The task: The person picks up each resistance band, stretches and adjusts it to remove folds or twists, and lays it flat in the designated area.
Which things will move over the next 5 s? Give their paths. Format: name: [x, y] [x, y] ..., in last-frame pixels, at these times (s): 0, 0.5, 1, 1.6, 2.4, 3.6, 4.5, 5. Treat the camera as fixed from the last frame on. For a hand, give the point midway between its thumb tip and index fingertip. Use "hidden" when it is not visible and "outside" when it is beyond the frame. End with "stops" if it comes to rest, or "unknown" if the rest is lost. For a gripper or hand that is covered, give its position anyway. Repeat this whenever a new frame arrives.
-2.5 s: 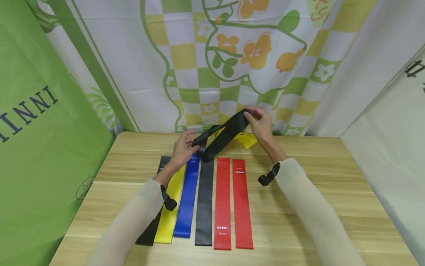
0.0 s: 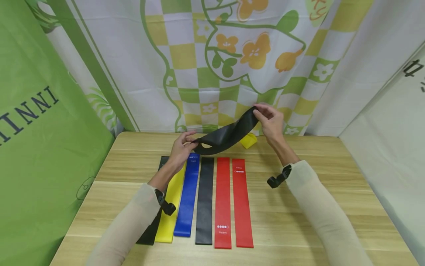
black resistance band: [227, 137] [229, 138] [230, 131] [230, 137] [227, 131] [236, 142] [243, 159] [250, 166]
left hand: [200, 137] [201, 139] [203, 142] [205, 147] [200, 143] [209, 155] [227, 187] [243, 196]
right hand: [257, 109] [259, 109] [263, 112] [265, 112] [266, 112] [270, 115] [268, 125] [264, 129]

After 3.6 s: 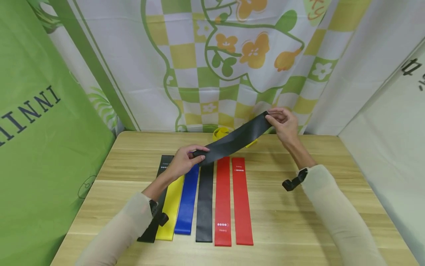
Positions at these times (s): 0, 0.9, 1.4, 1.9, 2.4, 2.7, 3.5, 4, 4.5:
black resistance band: [236, 140] [242, 158] [250, 165] [257, 176] [260, 187] [259, 193] [259, 198] stops
left hand: [209, 154] [227, 185] [242, 195] [258, 207] [263, 218] [264, 224] [263, 231] [257, 215] [237, 161]
right hand: [269, 114] [268, 124] [263, 128] [261, 136] [260, 147] [259, 152] [256, 159] [258, 151] [258, 139]

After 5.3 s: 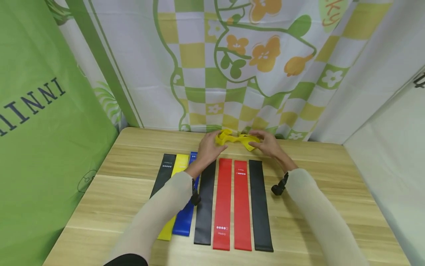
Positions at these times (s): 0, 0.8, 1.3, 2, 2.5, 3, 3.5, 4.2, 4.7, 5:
yellow resistance band: [237, 139] [235, 139] [234, 141] [233, 144] [234, 144] [230, 142] [228, 138] [232, 141] [239, 148] [243, 154]
left hand: [226, 138] [227, 136] [226, 136] [223, 136] [218, 135] [205, 133] [199, 132] [204, 144] [210, 156] [217, 166]
right hand: [251, 139] [246, 139] [245, 140] [245, 144] [253, 136] [264, 133] [265, 135] [270, 133] [273, 132] [274, 131]

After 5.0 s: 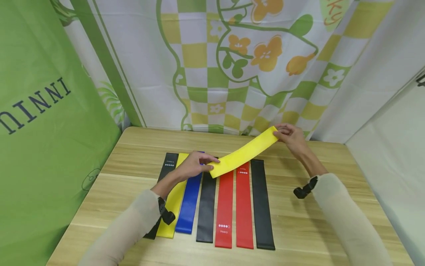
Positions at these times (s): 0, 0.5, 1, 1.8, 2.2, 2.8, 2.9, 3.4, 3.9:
yellow resistance band: [245, 153] [254, 163] [265, 171] [280, 184] [282, 195] [281, 202] stops
left hand: [219, 165] [235, 185] [255, 199] [283, 218] [289, 229] [288, 237] [288, 238] [288, 239] [285, 235]
right hand: [276, 130] [278, 133] [281, 135] [280, 145] [277, 155] [276, 162] stops

